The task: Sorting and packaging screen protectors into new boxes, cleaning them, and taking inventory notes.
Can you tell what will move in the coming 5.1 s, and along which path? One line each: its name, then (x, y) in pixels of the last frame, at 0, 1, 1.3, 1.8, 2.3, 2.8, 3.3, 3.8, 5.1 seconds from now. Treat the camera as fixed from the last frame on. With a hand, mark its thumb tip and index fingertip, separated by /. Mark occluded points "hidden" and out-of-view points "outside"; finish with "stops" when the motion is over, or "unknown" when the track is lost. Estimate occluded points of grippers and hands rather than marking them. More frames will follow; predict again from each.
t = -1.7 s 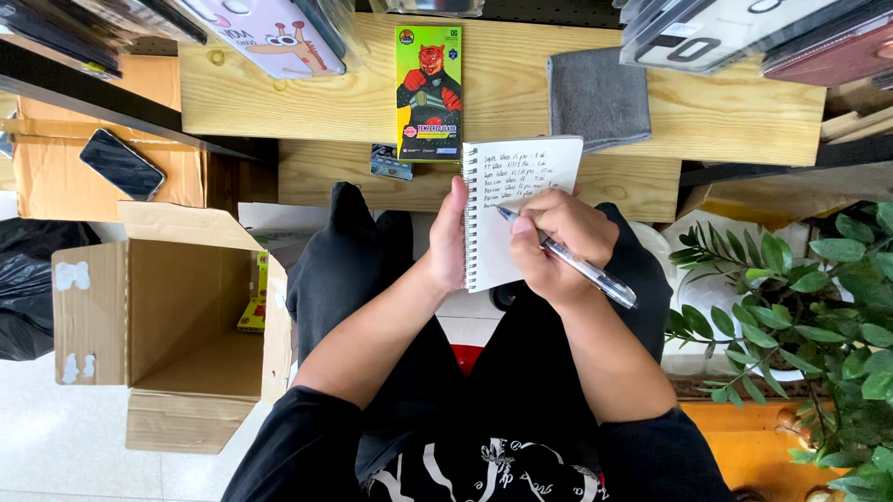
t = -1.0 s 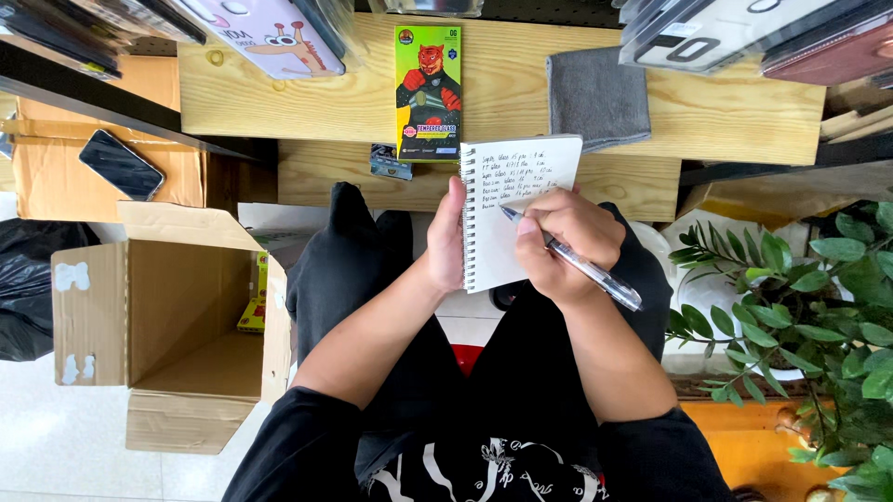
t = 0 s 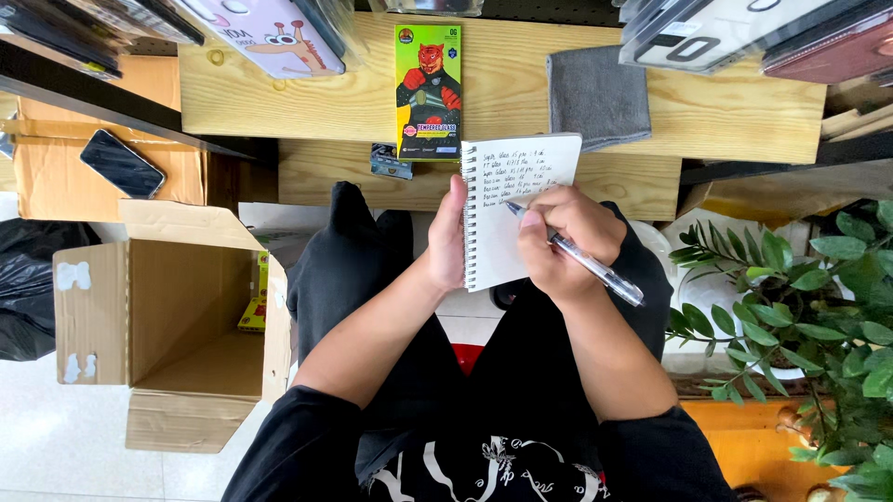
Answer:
white spiral notebook: (516, 212) (516, 212) (508, 207) (500, 206) (498, 204) (499, 205) (497, 205) (491, 192) (595, 172)
clear pen with black grip: (575, 254) (578, 257) (601, 243) (577, 243) (571, 242) (570, 239) (571, 243) (601, 222) (674, 158)
green screen protector pack with red tiger: (428, 92) (428, 92) (428, 92) (428, 92) (428, 92) (428, 92) (428, 92) (428, 92) (480, 127)
left hand: (455, 164)/(535, 170) (458, 167)/(536, 170) (452, 165)/(527, 159) (439, 166)/(516, 156) (435, 154)/(526, 148) (436, 164)/(518, 153) (439, 158)/(531, 147) (428, 152)/(499, 147) (486, 163)/(437, 110)
right hand: (531, 202)/(546, 236) (535, 202)/(549, 241) (555, 209)/(550, 213) (528, 197)/(538, 218) (519, 198)/(530, 218) (523, 194)/(532, 213) (520, 198)/(531, 220) (594, 169)/(609, 120) (631, 134)/(638, 112)

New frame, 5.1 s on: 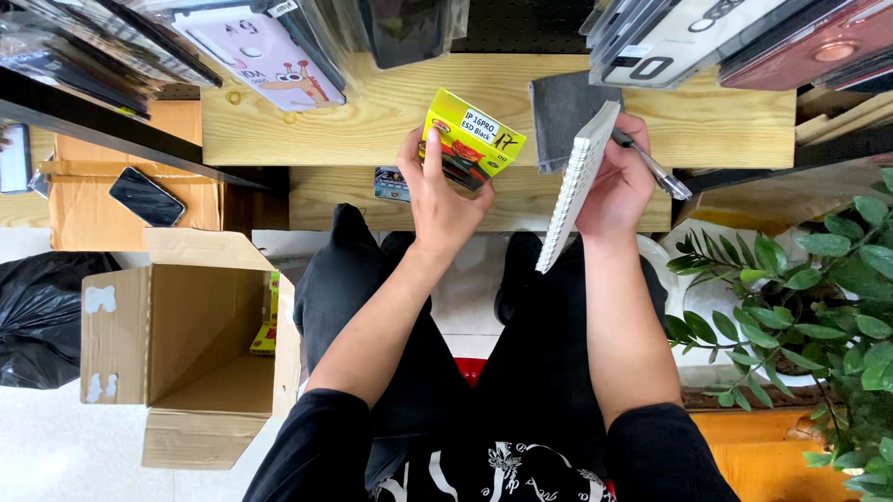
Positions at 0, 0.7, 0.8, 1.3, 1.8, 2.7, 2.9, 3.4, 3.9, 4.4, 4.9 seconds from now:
white spiral notebook: (579, 181) (526, 167) (522, 168) (504, 174) (484, 189) (487, 198) stops
clear pen with black grip: (650, 165) (610, 166) (607, 168) (588, 198) (558, 226) (555, 236) (556, 237) (561, 239) (572, 238) stops
green screen protector pack with red tiger: (467, 142) (433, 120) stops
left hand: (479, 179)/(430, 130) (469, 147)/(411, 98) (462, 126)/(422, 95) (443, 152)/(516, 161) (428, 161)/(501, 153) (443, 178)/(510, 172) (443, 179)/(509, 175) (444, 180)/(514, 175) (442, 185)/(521, 162) stops
right hand: (609, 145)/(614, 125) (572, 142)/(580, 120) (567, 143)/(576, 122) (592, 158)/(612, 116) (507, 199)/(517, 197) (513, 197)/(521, 213) (511, 198)/(520, 214) (518, 196)/(528, 221) (526, 193)/(535, 221) (519, 195)/(528, 218) (528, 187)/(537, 214)

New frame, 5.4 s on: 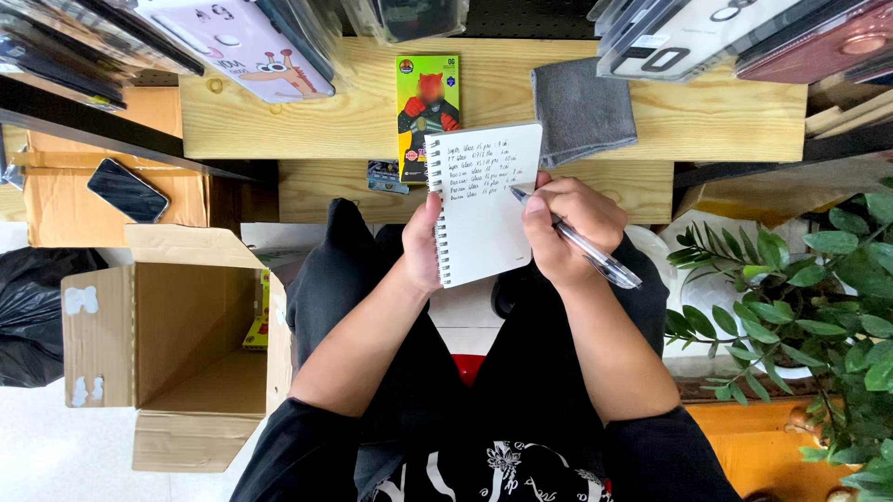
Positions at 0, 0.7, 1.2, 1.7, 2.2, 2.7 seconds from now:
white spiral notebook: (483, 202) (483, 203) (482, 203) (481, 199) (480, 187) (601, 132)
clear pen with black grip: (575, 238) (577, 240) (578, 238) (582, 228) (529, 178) (656, 142)
left hand: (436, 184)/(508, 167) (433, 188)/(512, 164) (435, 185)/(509, 162) (436, 180)/(512, 158) (453, 160)/(505, 152) (420, 121)/(426, 109)
right hand: (533, 185)/(542, 217) (538, 185)/(546, 221) (536, 188)/(543, 219) (536, 184)/(543, 214) (516, 150)/(521, 163) (631, 136)/(639, 127)

